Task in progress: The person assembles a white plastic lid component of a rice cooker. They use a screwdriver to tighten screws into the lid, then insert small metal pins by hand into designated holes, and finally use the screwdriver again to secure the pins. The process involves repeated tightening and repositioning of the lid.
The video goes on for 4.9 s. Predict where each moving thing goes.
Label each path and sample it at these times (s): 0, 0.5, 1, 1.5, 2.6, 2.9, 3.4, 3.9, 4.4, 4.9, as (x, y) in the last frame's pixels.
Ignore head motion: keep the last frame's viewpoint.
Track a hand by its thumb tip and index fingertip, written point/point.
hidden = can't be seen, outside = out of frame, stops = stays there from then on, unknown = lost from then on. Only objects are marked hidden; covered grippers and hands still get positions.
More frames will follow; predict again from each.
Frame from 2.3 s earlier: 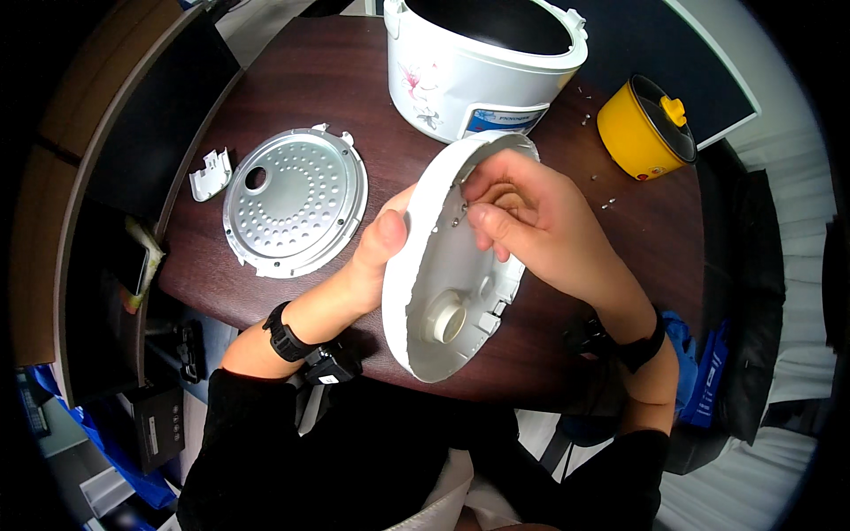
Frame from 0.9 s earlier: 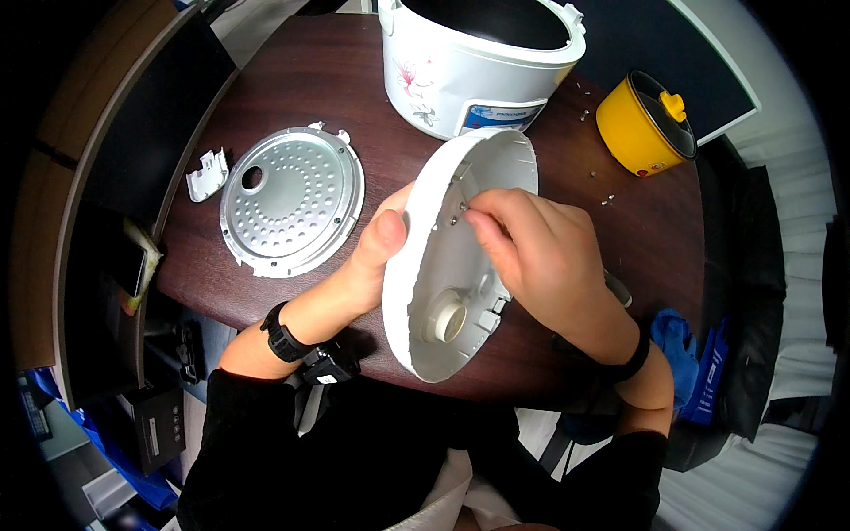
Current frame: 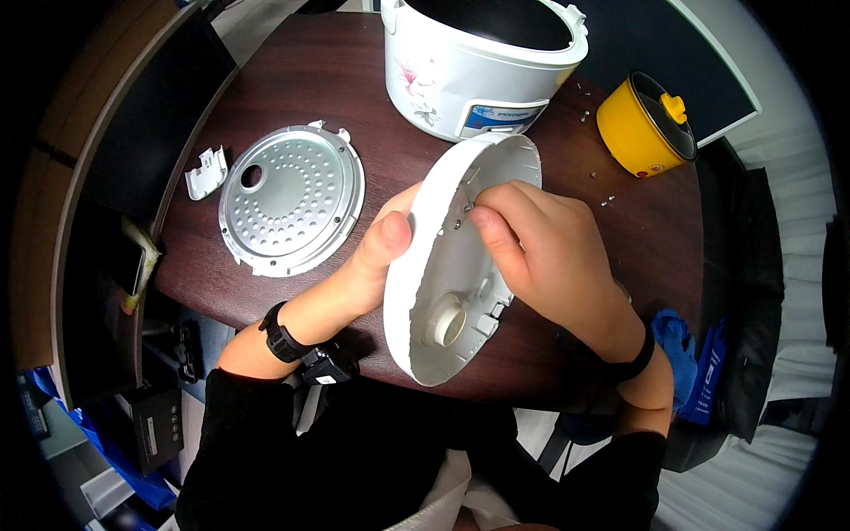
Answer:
small metal screw: (467, 208) (465, 210) (467, 211) (469, 211) (475, 226) (476, 232) hidden hidden hidden hidden
left hand: (382, 222)/(483, 187) (353, 223)/(483, 191) (397, 207)/(479, 188) (391, 214)/(481, 194) (413, 265)/(483, 193) (411, 282)/(484, 206) (404, 293)/(486, 215) (403, 295)/(490, 213) (396, 263)/(480, 193) (345, 250)/(472, 191)
right hand: (472, 220)/(484, 213) (469, 222)/(483, 220) (462, 216)/(482, 225) (477, 225)/(486, 219) (471, 243)/(484, 231) (472, 248)/(479, 242) (479, 237)/(483, 265) (490, 228)/(486, 280) (464, 269)/(473, 263) (501, 237)/(502, 235)

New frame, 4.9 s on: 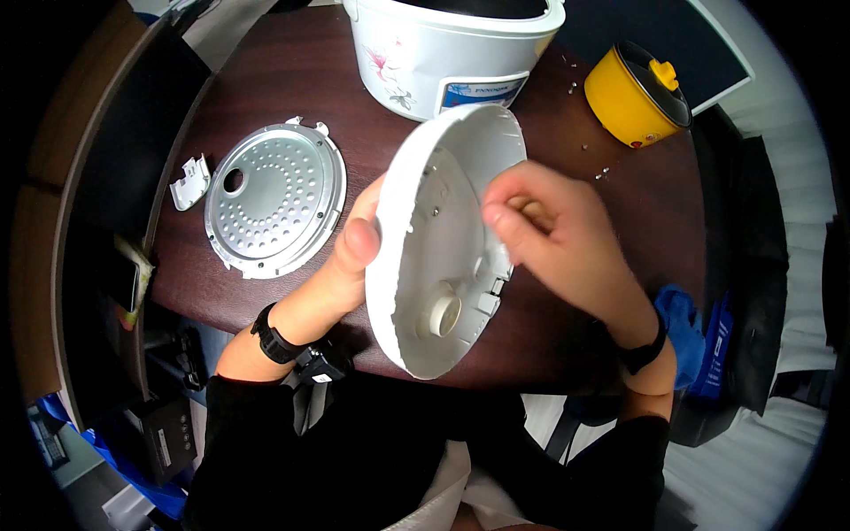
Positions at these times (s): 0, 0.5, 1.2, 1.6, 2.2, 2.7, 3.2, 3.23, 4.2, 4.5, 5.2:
white plastic rice cooker lid: (444, 242) (427, 225) (468, 223) (485, 225) (511, 219) (494, 217) (490, 208) (489, 207) (487, 208) (495, 210) (501, 214)
small metal screw: hidden hidden hidden hidden (469, 218) hidden hidden hidden hidden (456, 201) (458, 195)
left hand: (317, 241)/(454, 170) (338, 196)/(427, 171) (376, 191)/(423, 173) (421, 202)/(441, 173) (471, 234)/(469, 183) (456, 204)/(455, 176) (449, 196)/(449, 168) (449, 196)/(448, 168) (453, 207)/(432, 150) (461, 212)/(449, 134) (464, 207)/(455, 188)
right hand: (487, 214)/(489, 212) (508, 254)/(513, 246) (518, 246)/(524, 244) (535, 258)/(541, 255) (476, 222)/(484, 219) (511, 282)/(524, 268) (503, 289)/(521, 285) (502, 289)/(521, 285) (500, 234)/(502, 240) (460, 196)/(459, 216) (467, 193)/(463, 215)

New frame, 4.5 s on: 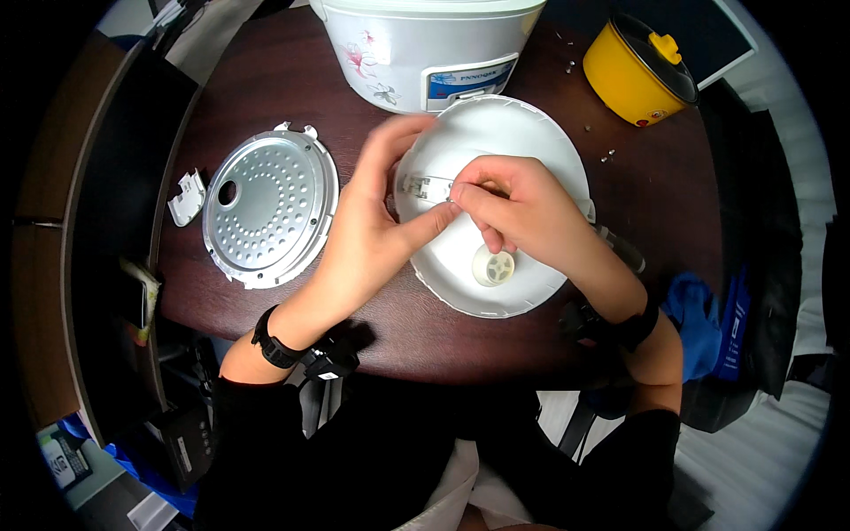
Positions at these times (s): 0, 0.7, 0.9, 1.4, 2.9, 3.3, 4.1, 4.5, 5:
small metal screw: (450, 198) (451, 192) (468, 186) (464, 195) hidden (464, 197) (461, 197) (460, 198) hidden
left hand: (456, 210)/(437, 128) (459, 204)/(448, 184) (447, 202)/(448, 160) (445, 196)/(438, 137) (440, 197)/(435, 137) (442, 196)/(436, 138) (438, 196)/(436, 137) (435, 196)/(430, 137) (434, 195)/(430, 142)
right hand: (454, 193)/(455, 212) (461, 189)/(459, 212) (471, 187)/(472, 204) (468, 194)/(476, 203) (461, 199)/(483, 201) (468, 186)/(486, 203) (461, 201)/(483, 207) (474, 189)/(496, 196) (452, 199)/(477, 213)

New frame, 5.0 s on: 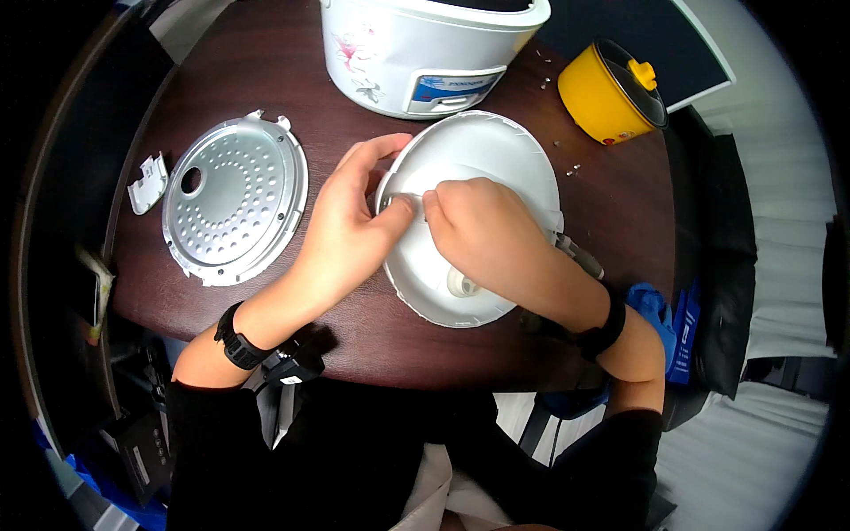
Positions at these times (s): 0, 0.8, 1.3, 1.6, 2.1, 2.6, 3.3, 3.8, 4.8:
left hand: (409, 198)/(409, 145) (416, 202)/(417, 142) (414, 197)/(417, 134) (415, 199)/(418, 135) (407, 197)/(413, 135) (392, 187)/(401, 130) stops
right hand: (425, 203)/(447, 218) (436, 216)/(454, 219) (434, 208)/(449, 216) (437, 217)/(452, 210) (504, 187)/(520, 192) (602, 198)/(606, 195) (586, 167)/(589, 158) (566, 151)/(579, 155) (517, 232)/(529, 235)

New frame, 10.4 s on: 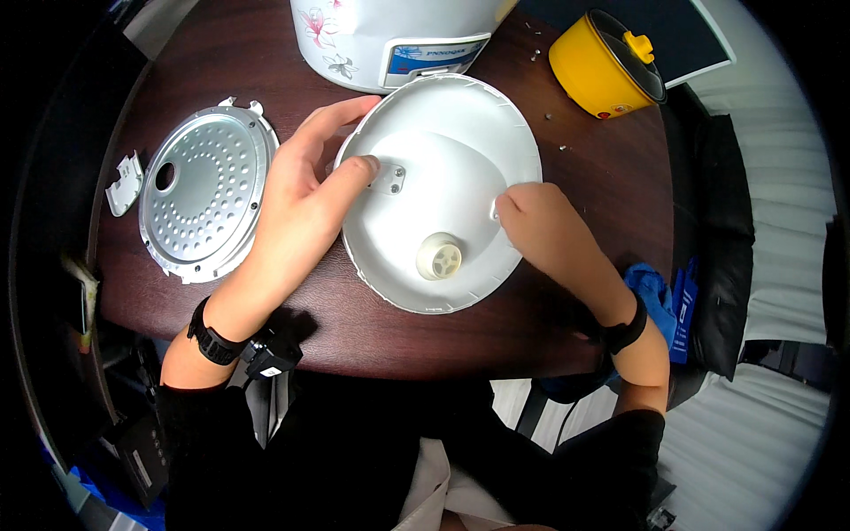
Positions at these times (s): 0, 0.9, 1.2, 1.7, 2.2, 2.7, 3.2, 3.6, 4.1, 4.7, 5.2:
small metal screw: (562, 147) (562, 147) (562, 147) (562, 147) (562, 147) (556, 147) (511, 224) (485, 218) (478, 219) (486, 213) (479, 216)
left hand: (374, 160)/(381, 104) (367, 158)/(379, 107) (367, 158)/(379, 107) (363, 158)/(375, 102) (357, 152)/(370, 102) stops
right hand: (499, 203)/(510, 217) (502, 205)/(516, 222) (506, 212)/(511, 208) (492, 208)/(502, 220) (570, 162)/(576, 163) (558, 146)/(566, 143) (519, 218)/(524, 213) (493, 225)/(496, 220) (484, 225)/(492, 223) (494, 217)/(498, 213) (494, 221)/(488, 218)

